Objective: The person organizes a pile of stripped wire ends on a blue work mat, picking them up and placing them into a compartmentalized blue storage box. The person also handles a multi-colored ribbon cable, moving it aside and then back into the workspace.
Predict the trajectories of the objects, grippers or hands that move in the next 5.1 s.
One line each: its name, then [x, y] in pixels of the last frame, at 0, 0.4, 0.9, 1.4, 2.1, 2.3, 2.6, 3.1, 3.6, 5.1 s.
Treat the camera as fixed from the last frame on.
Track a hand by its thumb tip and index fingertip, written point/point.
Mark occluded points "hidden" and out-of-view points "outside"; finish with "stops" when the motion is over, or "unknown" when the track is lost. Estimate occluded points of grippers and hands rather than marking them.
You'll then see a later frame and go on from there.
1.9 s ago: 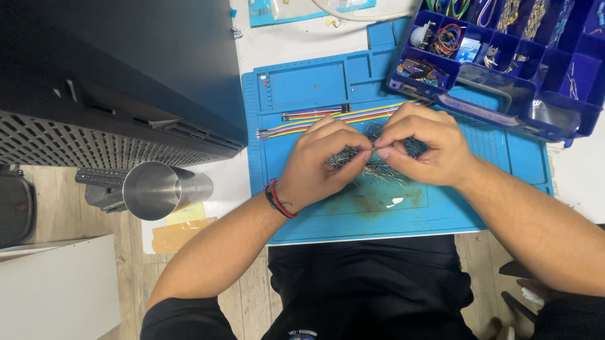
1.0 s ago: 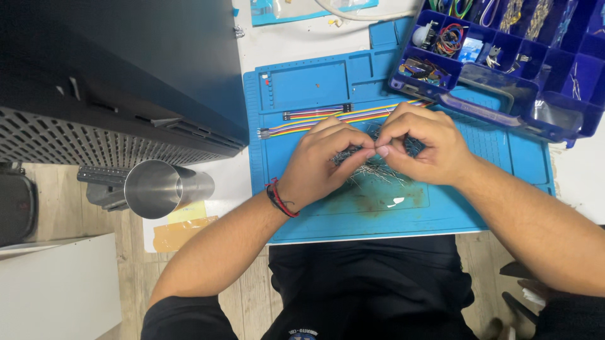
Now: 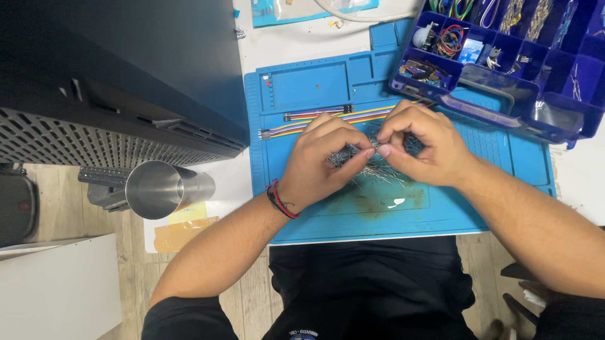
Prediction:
small resistor with thin wire leads: [376, 148] [375, 149] [371, 144] [366, 138] [368, 136] [368, 135] [367, 136] [445, 83] hidden hidden
left hand: [372, 149]/[372, 147] [373, 151]/[374, 148] [370, 146]/[366, 140] [366, 146]/[359, 129] [369, 145]/[369, 132] [367, 145]/[370, 132] [366, 145]/[368, 134] [360, 134]/[363, 126] [363, 137]/[365, 130] [356, 131]/[358, 124]
right hand: [378, 145]/[381, 140] [376, 148]/[379, 146] [374, 152]/[374, 115] [363, 159]/[366, 109] [365, 152]/[368, 106] [364, 152]/[366, 108] [363, 153]/[364, 111] [423, 98]/[471, 49] [536, 14]/[586, 11] [439, 124]/[470, 132]

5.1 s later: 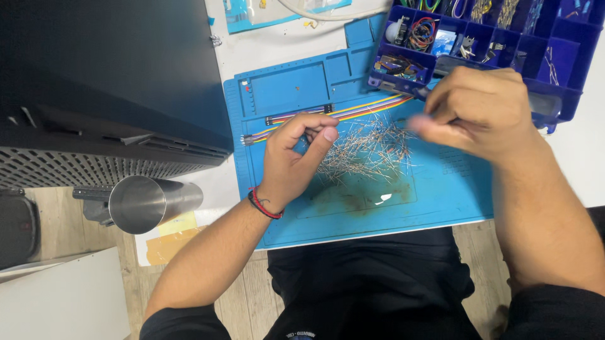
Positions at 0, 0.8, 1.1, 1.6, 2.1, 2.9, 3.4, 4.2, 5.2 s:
short multicolored ribbon cable with black connectors: [299, 113] [299, 113] [299, 113] [299, 113] [292, 115] [289, 115] [291, 110] [350, 120] [354, 124]
left hand: [332, 132]/[334, 124] [303, 121]/[312, 110] [308, 135]/[338, 110] [303, 117]/[298, 116] [269, 130]/[278, 129] [270, 132]/[282, 134] [275, 117]/[281, 126] [345, 145]/[344, 122] [348, 153]/[343, 114]
right hand: [414, 119]/[446, 125] [391, 122]/[418, 123] [387, 127]/[412, 126] [389, 127]/[413, 126] [387, 127]/[412, 125] [382, 128]/[407, 128] [383, 129]/[405, 128] [345, 155]/[346, 107] [347, 142]/[348, 107]

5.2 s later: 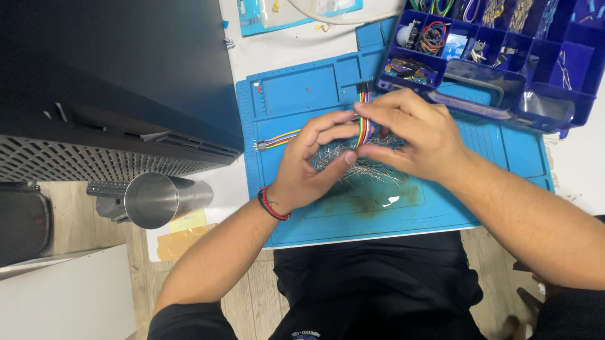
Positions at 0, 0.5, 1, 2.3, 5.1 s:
short multicolored ribbon cable with black connectors: [364, 125] [378, 119] [367, 136] [370, 158] hidden
left hand: [357, 154]/[353, 114] [354, 143]/[339, 103] [360, 147]/[361, 126] [365, 158]/[376, 150] [364, 164]/[367, 155]
right hand: [356, 142]/[358, 108] [370, 127]/[367, 107] [359, 142]/[360, 130] [365, 154]/[365, 149] outside

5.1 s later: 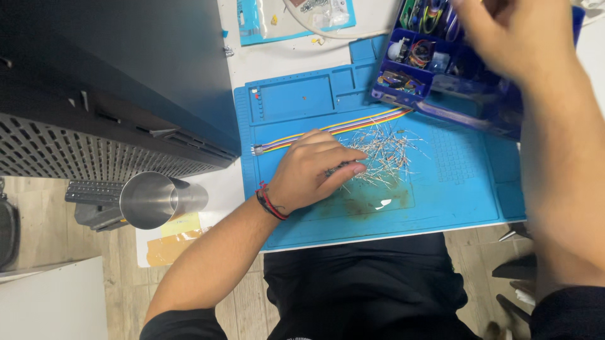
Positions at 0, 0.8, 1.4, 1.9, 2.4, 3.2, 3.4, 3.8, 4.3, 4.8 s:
pile of thin silver wire pieces: [371, 156] [353, 152] [346, 157] [332, 161] [345, 160] [342, 162] [341, 161] [346, 162] [354, 164] [354, 164]
left hand: [362, 167]/[364, 159] [319, 138]/[319, 109] [299, 123]/[311, 113] [302, 132]/[326, 118] [333, 142]/[343, 129] [328, 158]/[327, 149] [335, 170]/[331, 150] [341, 171]/[337, 154] [361, 158]/[359, 148] [353, 149]/[348, 144]
right hand: [454, 9]/[480, 23] [360, 149]/[365, 146] [353, 150]/[349, 138] [344, 175]/[334, 166] [352, 149]/[346, 146] [357, 161]/[343, 145] [357, 164]/[346, 149] [357, 154]/[354, 152] [365, 144]/[362, 126] [355, 142]/[352, 134]

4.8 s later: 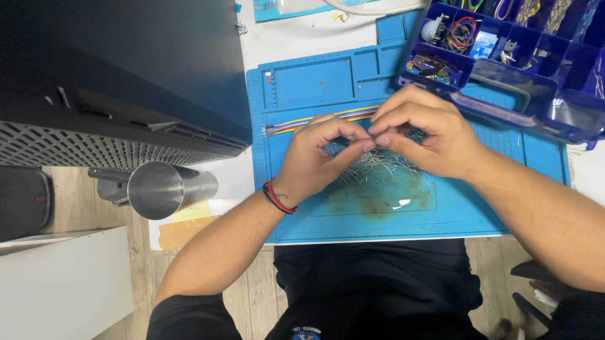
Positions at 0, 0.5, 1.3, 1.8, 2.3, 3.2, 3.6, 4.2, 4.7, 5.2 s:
right hand: [375, 137]/[372, 129] [374, 136]/[370, 138] [375, 137]/[373, 137] [372, 137]/[370, 138] [374, 139]/[374, 127] [377, 130]/[378, 129] [377, 133]/[379, 132] [379, 135]/[380, 134] [377, 133]/[381, 136] [376, 142]/[378, 142]

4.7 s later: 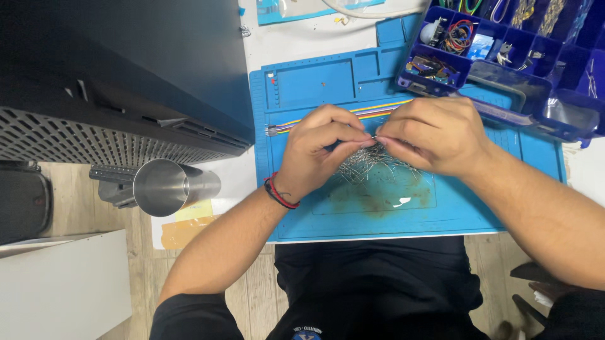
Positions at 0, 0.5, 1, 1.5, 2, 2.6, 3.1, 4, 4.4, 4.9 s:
small resistor with thin wire leads: [374, 138] [376, 141] [377, 139] [376, 141] [375, 137] [379, 133] [443, 71] hidden hidden hidden
pile of thin silver wire pieces: [374, 160] [374, 160] [374, 160] [374, 160] [374, 160] [374, 160] [374, 160] [374, 160] [374, 160] [355, 158]
left hand: [370, 139]/[369, 138] [372, 142]/[371, 141] [371, 141]/[376, 138] [369, 140]/[374, 140] [368, 141]/[372, 139] [365, 137]/[368, 136] [356, 123]/[356, 121] [366, 132]/[366, 131] [316, 118]/[336, 100] [302, 116]/[307, 96]
right hand: [379, 131]/[383, 134] [378, 139]/[380, 139] [376, 138]/[380, 140] [375, 138]/[381, 141] [377, 130]/[383, 133] [384, 122]/[390, 129] [457, 58]/[467, 64] outside [396, 130]/[400, 122] [348, 181]/[343, 152]

